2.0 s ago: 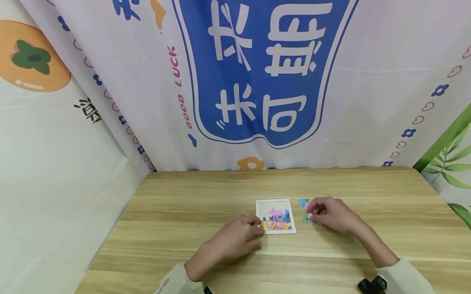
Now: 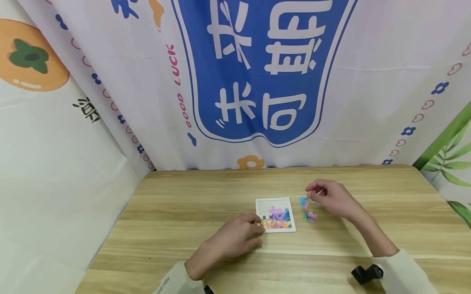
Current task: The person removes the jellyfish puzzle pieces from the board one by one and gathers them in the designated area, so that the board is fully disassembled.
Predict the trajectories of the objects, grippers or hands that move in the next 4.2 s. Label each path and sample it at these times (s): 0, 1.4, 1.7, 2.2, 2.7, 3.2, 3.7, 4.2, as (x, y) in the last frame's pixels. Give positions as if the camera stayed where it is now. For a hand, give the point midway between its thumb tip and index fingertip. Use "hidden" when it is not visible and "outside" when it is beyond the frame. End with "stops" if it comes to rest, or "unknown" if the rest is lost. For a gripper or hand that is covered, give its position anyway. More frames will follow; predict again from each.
pink and purple puzzle piece: (274, 213) (275, 214) (275, 213) (274, 211) (273, 211) (274, 210) (276, 210) (286, 209)
right hand: (300, 194) (268, 214) (268, 214) (268, 212) (268, 213) (268, 212) (270, 206) (279, 206)

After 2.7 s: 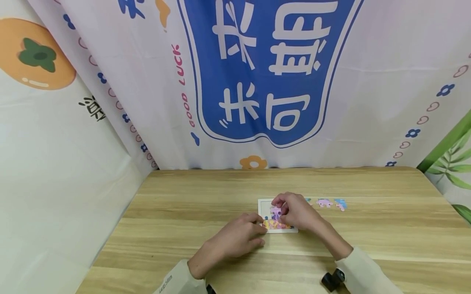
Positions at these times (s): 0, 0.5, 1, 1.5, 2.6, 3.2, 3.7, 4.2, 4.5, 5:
pink and purple puzzle piece: (276, 212) (276, 211) (278, 210) (289, 210) (325, 215) stops
right hand: (270, 213) (270, 212) (272, 206) (282, 207) (317, 210) stops

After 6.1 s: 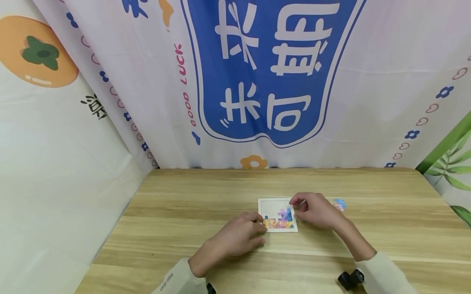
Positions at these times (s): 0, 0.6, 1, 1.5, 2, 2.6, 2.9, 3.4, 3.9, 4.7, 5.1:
pink and dark blue puzzle piece: (286, 214) (285, 214) (285, 213) (286, 212) (286, 215) (289, 214) (301, 214) (322, 215) (339, 215) (345, 218) (345, 218)
right hand: (285, 211) (279, 213) (279, 213) (279, 213) (279, 211) (283, 210) (292, 209) (313, 209) (330, 211) (338, 213) (338, 216)

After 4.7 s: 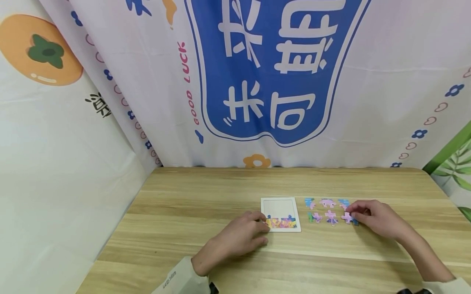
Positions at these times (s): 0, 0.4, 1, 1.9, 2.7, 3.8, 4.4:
right hand: (342, 214) (342, 216) (342, 216) (343, 209) (315, 203) (266, 216) (265, 223)

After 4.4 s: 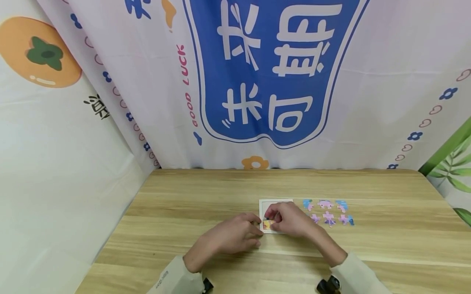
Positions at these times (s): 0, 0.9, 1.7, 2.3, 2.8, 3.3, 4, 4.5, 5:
yellow puzzle piece with blue tab: (267, 224) (268, 223) (275, 227) (298, 224) (315, 229) (316, 234) stops
right hand: (263, 224) (262, 220) (270, 221) (289, 218) (307, 224) (308, 229) (308, 233) stops

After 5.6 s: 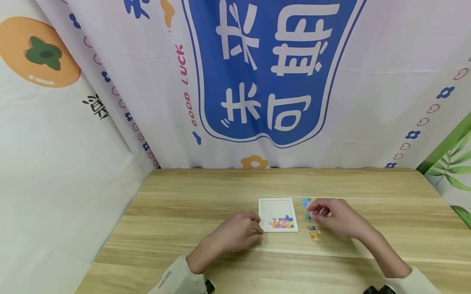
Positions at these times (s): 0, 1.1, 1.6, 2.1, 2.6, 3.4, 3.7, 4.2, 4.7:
orange and pink puzzle piece: (277, 224) (277, 224) (276, 222) (277, 221) (281, 218) (296, 224) (306, 229) (314, 230) (320, 229)
right hand: (303, 215) (268, 219) (270, 223) (270, 222) (273, 215) (289, 222) (297, 226) (306, 226) (312, 226)

